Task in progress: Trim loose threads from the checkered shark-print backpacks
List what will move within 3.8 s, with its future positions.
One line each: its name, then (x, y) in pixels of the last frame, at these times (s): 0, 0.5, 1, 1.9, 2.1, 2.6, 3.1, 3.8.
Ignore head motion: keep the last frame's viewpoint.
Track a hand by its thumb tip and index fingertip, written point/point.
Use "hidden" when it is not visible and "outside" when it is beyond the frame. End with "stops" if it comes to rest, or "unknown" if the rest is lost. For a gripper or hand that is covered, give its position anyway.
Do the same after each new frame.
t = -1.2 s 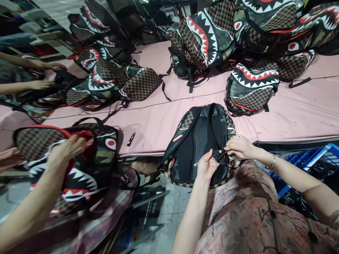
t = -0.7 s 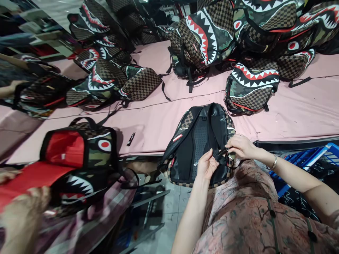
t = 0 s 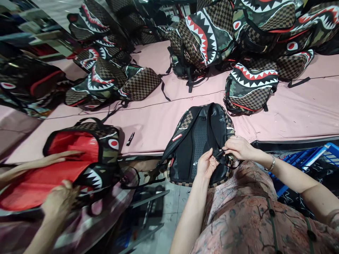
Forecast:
small red thread snips: hidden (227, 155) (230, 154) (235, 153) (232, 156) (234, 153) (238, 151) (237, 151)
left hand: (213, 149)/(216, 151) (212, 148)/(217, 148) (215, 148)/(218, 148) (215, 150)/(208, 146) (217, 152)/(218, 148) (221, 159)/(220, 157) stops
right hand: (226, 152)/(226, 151) (226, 159)/(221, 156) (234, 155)/(228, 158) (231, 153)/(232, 152) (227, 156)/(229, 157) (225, 156)/(227, 156) (237, 153)/(234, 150) (232, 155)/(229, 152)

